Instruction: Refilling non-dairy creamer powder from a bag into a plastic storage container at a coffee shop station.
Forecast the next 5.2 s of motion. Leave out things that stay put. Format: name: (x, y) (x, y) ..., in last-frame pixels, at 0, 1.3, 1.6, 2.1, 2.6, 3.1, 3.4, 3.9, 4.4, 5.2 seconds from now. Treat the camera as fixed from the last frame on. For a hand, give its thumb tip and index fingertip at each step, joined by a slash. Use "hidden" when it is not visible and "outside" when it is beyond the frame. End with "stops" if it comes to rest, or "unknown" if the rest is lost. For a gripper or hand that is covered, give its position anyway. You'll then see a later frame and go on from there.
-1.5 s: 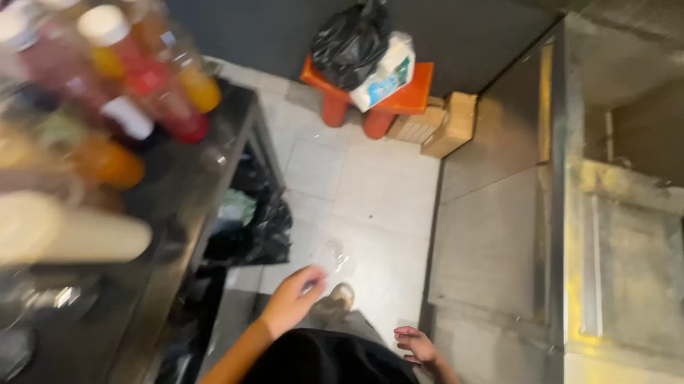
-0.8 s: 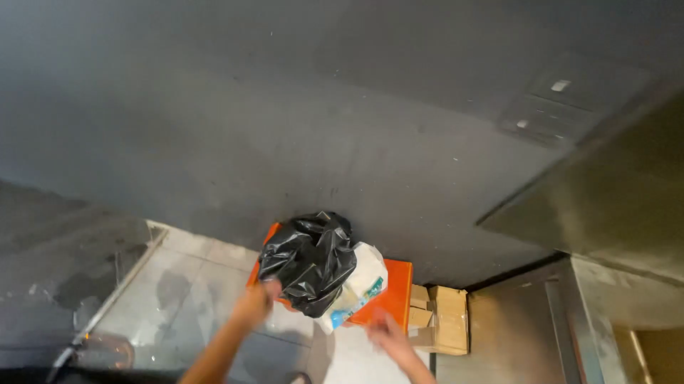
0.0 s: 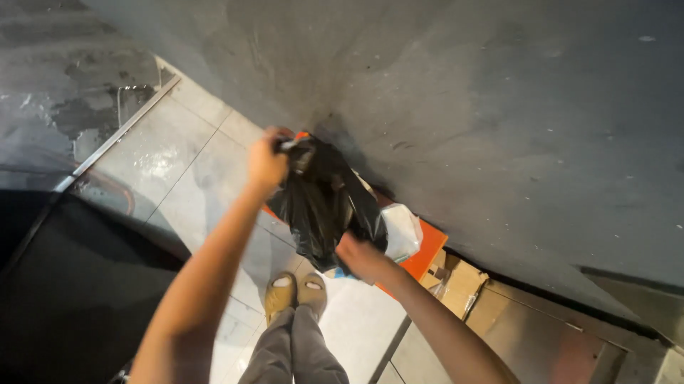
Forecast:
black plastic bag: (324, 203) (321, 204) (316, 201) (314, 206) (321, 216) (321, 209) (324, 208) (332, 202) stops
shallow clear container with red label: hidden hidden (345, 229) (362, 209) (346, 265) (344, 271) (348, 276) (375, 249) (370, 249) (424, 204)
left hand: (281, 154)/(287, 134) (288, 268)/(289, 261) (285, 248)/(290, 245) (290, 236)/(294, 234) (301, 219)/(292, 183) (291, 206)/(297, 182) (310, 227)/(295, 229) (292, 235)/(297, 232) (294, 242)/(306, 224) (316, 146)/(328, 127)
right hand: (341, 250)/(347, 247) (347, 245)/(340, 217) (354, 212)/(359, 209) (408, 175)/(397, 197) (330, 254)/(353, 252) (329, 286)/(337, 267) (352, 299)/(342, 281) (381, 268)/(384, 253) (373, 274)/(380, 262) (475, 216)/(458, 213)

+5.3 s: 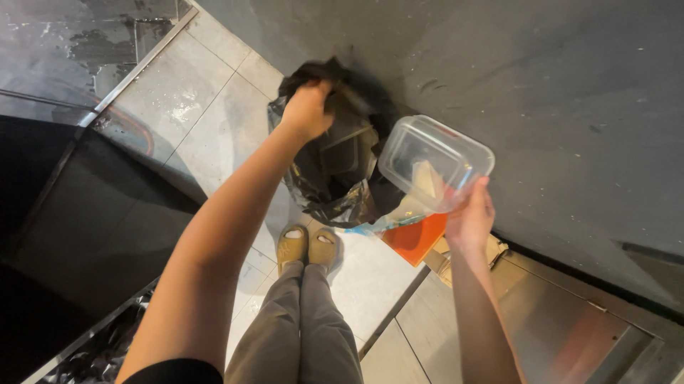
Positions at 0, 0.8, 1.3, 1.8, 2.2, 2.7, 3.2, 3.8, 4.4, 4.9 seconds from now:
black plastic bag: (333, 149) (337, 156) (340, 154) (341, 155) (339, 156) (333, 153) (338, 148) (337, 185) (337, 185) (342, 150)
shallow clear container with red label: (436, 163) (422, 166) (427, 162) (429, 166) (393, 176) (397, 176) (419, 172) (385, 173) (337, 157) hidden
deep clear plastic storage container: hidden hidden hidden hidden hidden hidden hidden (335, 104) (243, 169) (268, 190)
left hand: (328, 113)/(330, 87) (342, 96)/(346, 90) (341, 150)/(347, 132) (318, 148)/(328, 120) (339, 117)/(329, 112) (358, 155)/(348, 118) (364, 196)/(345, 172) (280, 88)/(289, 97) (194, 154)/(235, 135) (216, 178)/(260, 166)
right hand: (486, 183)/(471, 184) (469, 184)/(452, 184) (474, 182)/(460, 192) (474, 194)/(460, 196) (415, 194)/(422, 200) (424, 197)/(420, 207) (438, 189)/(426, 200) (381, 195)/(402, 182) (351, 189)/(335, 178) (365, 197)/(386, 180)

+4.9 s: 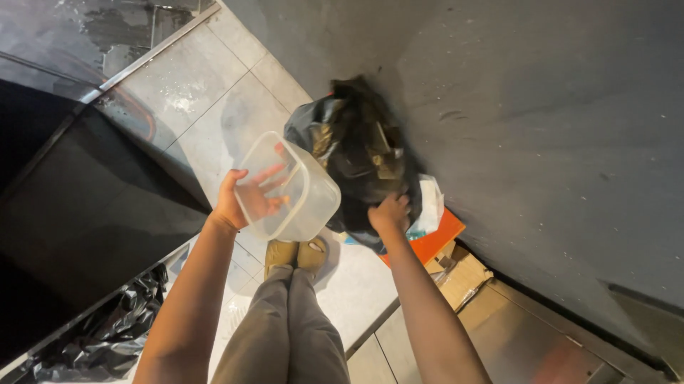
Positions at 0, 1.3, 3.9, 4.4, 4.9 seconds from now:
deep clear plastic storage container: (286, 189) (306, 270) outside hidden hidden
clear clip lid with purple seal: hidden (362, 259) outside outside outside
left hand: (240, 170)/(282, 165) (278, 207)/(304, 196) outside outside outside
right hand: (372, 209)/(395, 195) (400, 297)/(379, 286) outside outside unknown

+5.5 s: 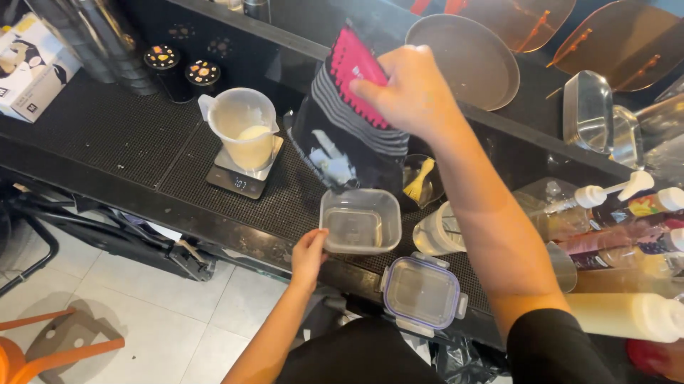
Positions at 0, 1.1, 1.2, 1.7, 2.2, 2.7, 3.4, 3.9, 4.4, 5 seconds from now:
deep clear plastic storage container: (360, 221) (353, 233) stops
black and red non-dairy creamer bag: (351, 123) (291, 185) (287, 197) (317, 190) (331, 198) (328, 196) (339, 193) (332, 195) (320, 191) (329, 189)
left hand: (323, 232)/(321, 231) (242, 225)/(233, 197) (244, 227)/(225, 203) (288, 197)/(265, 158) (300, 199)/(282, 167) (306, 198)/(288, 167) (325, 192)/(313, 166) (326, 188)/(308, 162) (282, 193)/(286, 172) (282, 182)/(284, 162)
right hand: (354, 85)/(368, 86) (333, 151)/(328, 144) (341, 165)/(336, 158) (374, 209)/(372, 200) (395, 223)/(399, 212) (359, 214)/(370, 199) (342, 203)/(354, 170) (343, 193)/(349, 188) (349, 188)/(357, 185) (394, 235)/(405, 222)

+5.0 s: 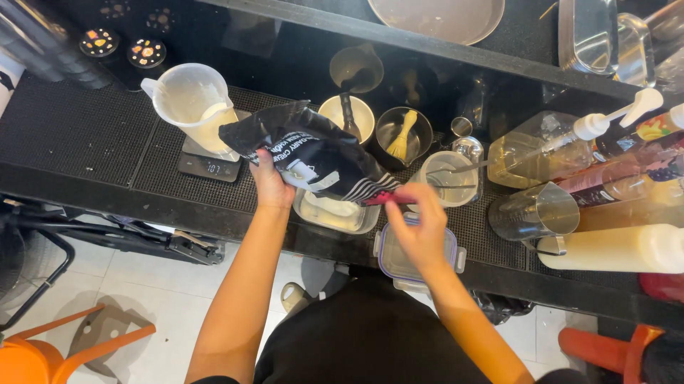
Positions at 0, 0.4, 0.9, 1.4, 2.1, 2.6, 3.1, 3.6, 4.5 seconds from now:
black and red non-dairy creamer bag: (312, 158) (319, 155) (323, 159) (320, 158) (323, 161) (329, 169) (322, 175) (322, 169) (316, 173)
left hand: (261, 154)/(266, 128) (270, 150)/(272, 128) (273, 151)/(278, 126) (261, 151)/(284, 127) (263, 156)/(286, 134) (267, 163)/(291, 137) (254, 164)/(281, 141) (257, 160)/(284, 141) (247, 161)/(274, 141)
right hand: (386, 204)/(398, 190) (374, 227)/(374, 224) (397, 212)/(398, 207) (401, 204)/(393, 200) (398, 203)/(390, 199) (403, 204)/(398, 201) (404, 210)/(398, 205) (399, 201)/(391, 200) (396, 201)/(389, 199)

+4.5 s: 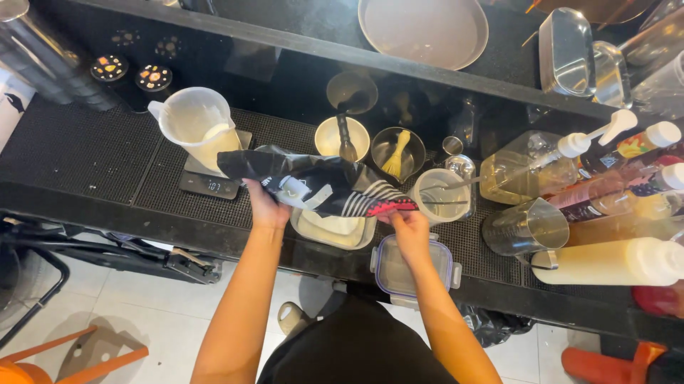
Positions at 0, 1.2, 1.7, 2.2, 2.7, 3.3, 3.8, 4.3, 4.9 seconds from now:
black and red non-dairy creamer bag: (312, 183) (317, 174) (316, 168) (315, 162) (296, 160) (279, 156) (276, 157) (277, 176) (295, 193)
left hand: (248, 173)/(273, 155) (252, 165)/(277, 150) (248, 169)/(277, 154) (242, 170)/(273, 151) (225, 179)/(258, 157) (224, 191)/(258, 168) (251, 200)/(255, 189) (244, 239)/(254, 228) (291, 267)/(301, 259)
right hand: (389, 208)/(382, 206) (391, 198)/(387, 194) (387, 196)/(390, 187) (340, 214)/(339, 213) (360, 186)/(361, 177) (354, 153)/(357, 155) (352, 139)/(358, 142) (333, 136)/(333, 137) (323, 130)/(322, 129)

